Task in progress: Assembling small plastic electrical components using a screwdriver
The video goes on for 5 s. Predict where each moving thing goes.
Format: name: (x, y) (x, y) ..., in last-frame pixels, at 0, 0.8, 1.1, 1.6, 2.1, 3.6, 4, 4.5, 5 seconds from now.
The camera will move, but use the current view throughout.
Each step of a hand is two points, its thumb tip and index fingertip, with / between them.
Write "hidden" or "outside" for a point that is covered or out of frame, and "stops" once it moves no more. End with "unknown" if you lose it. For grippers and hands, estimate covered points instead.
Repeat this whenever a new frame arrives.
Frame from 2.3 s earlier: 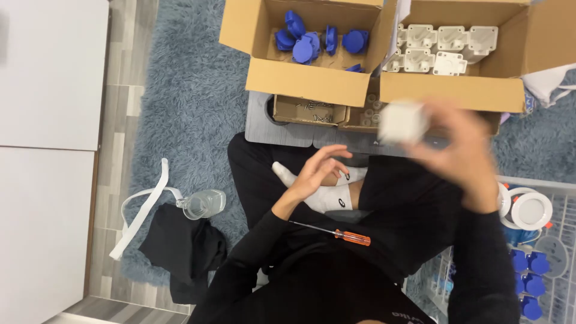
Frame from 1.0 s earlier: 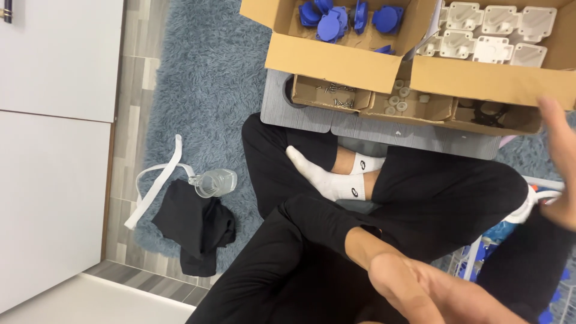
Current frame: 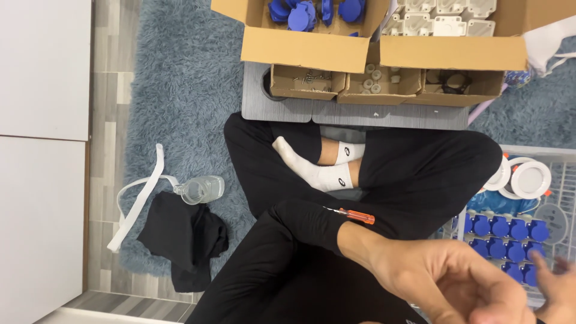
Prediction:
white socket with blue cap: (512, 272) hidden hidden hidden (550, 261) (337, 116) (335, 118) stops
left hand: outside/(488, 319) outside outside outside (379, 206)/(387, 201) (338, 127)/(337, 107) (332, 120)/(335, 111) (337, 122)/(325, 115) (334, 120)/(327, 115)

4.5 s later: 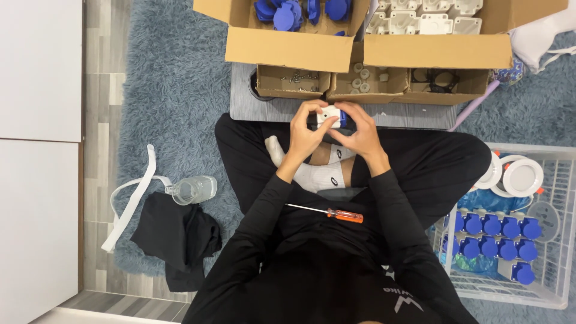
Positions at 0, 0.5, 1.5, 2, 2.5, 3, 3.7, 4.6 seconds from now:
left hand: (336, 118)/(324, 112) (333, 117)/(326, 111) (330, 119)/(334, 108) (337, 117)/(327, 110) (327, 119)/(331, 109) (325, 119)/(335, 113) (350, 111)/(349, 106) (351, 197)/(357, 195)

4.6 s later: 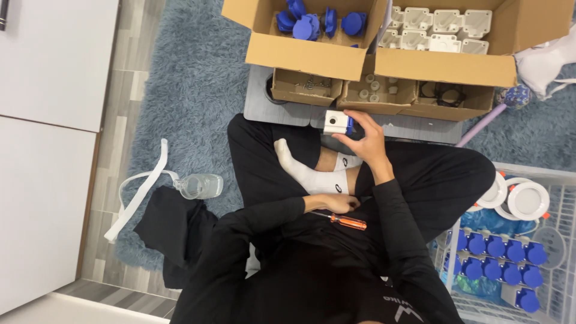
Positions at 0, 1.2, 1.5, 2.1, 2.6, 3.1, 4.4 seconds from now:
white socket with blue cap: (338, 123) (341, 122) (342, 121) (342, 121) (342, 121) (343, 119) (328, 117)
orange-handled screwdriver: (337, 219) (337, 219) (337, 219) (337, 219) (337, 219) (337, 219) (398, 162)
left hand: (354, 209)/(359, 208) (354, 214)/(361, 216) (358, 211)/(362, 211) (354, 215)/(360, 215) (352, 218)/(361, 216) (354, 204)/(357, 201) (337, 126)/(338, 110)
right hand: (333, 134)/(344, 112) (336, 134)/(347, 112) (336, 133)/(348, 111) (337, 134)/(349, 112) (337, 133)/(349, 111) (342, 138)/(362, 111) (415, 175)/(414, 164)

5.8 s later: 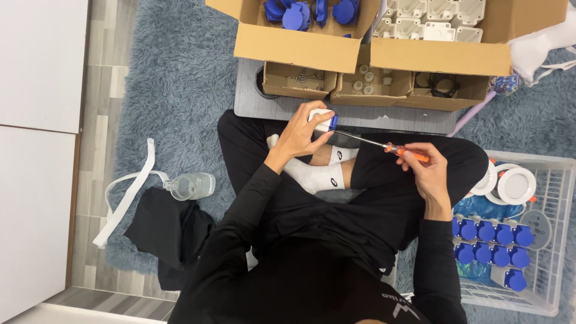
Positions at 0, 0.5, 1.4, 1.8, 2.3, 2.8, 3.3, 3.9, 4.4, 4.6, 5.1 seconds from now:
right hand: (406, 151)/(408, 144) (408, 147)/(406, 142) (414, 142)/(403, 140) (408, 150)/(411, 140) (412, 144)/(412, 137) (411, 144)/(411, 139) (413, 143)/(414, 135) (412, 143)/(413, 134) (417, 137)/(410, 135) (415, 140)/(415, 133) (414, 139)/(415, 132)

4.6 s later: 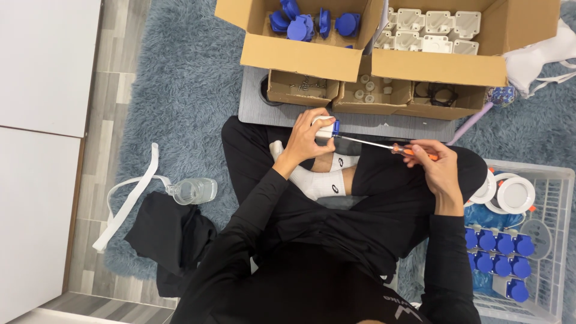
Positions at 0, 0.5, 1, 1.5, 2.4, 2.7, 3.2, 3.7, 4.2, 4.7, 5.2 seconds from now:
left hand: (334, 138)/(336, 119) (332, 139)/(335, 118) (332, 138)/(335, 118) (331, 138)/(334, 118) (332, 138)/(335, 118) (332, 138)/(335, 118) (332, 138)/(335, 118) (332, 137)/(335, 118) (332, 136)/(334, 117) (335, 132)/(335, 115) (329, 119)/(333, 117)
right hand: (415, 146)/(414, 140) (414, 146)/(414, 139) (412, 147)/(410, 142) (413, 143)/(411, 138) (414, 141)/(410, 139) (410, 147)/(408, 139) (415, 143)/(407, 142) (417, 141)/(407, 141) (416, 143)/(408, 141) (421, 147)/(418, 143) (427, 147)/(423, 142)

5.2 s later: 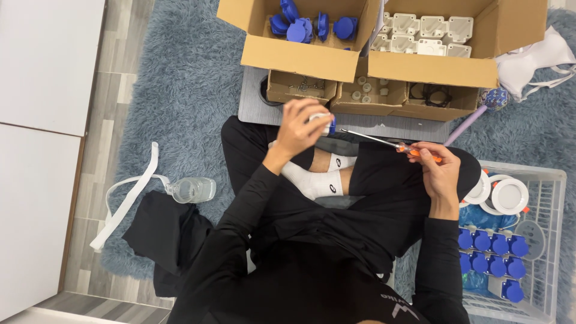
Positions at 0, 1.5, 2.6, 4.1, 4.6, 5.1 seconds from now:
orange-handled screwdriver: (406, 148) (396, 148) (390, 150) stops
left hand: (329, 120)/(333, 118) (322, 139)/(330, 128) (331, 132)/(329, 128) (331, 128)/(332, 123) stops
right hand: (424, 148)/(421, 144) (417, 147)/(412, 143) (400, 151)/(399, 145) (399, 152)/(402, 144) (399, 152)/(402, 145) (403, 149)/(403, 143)

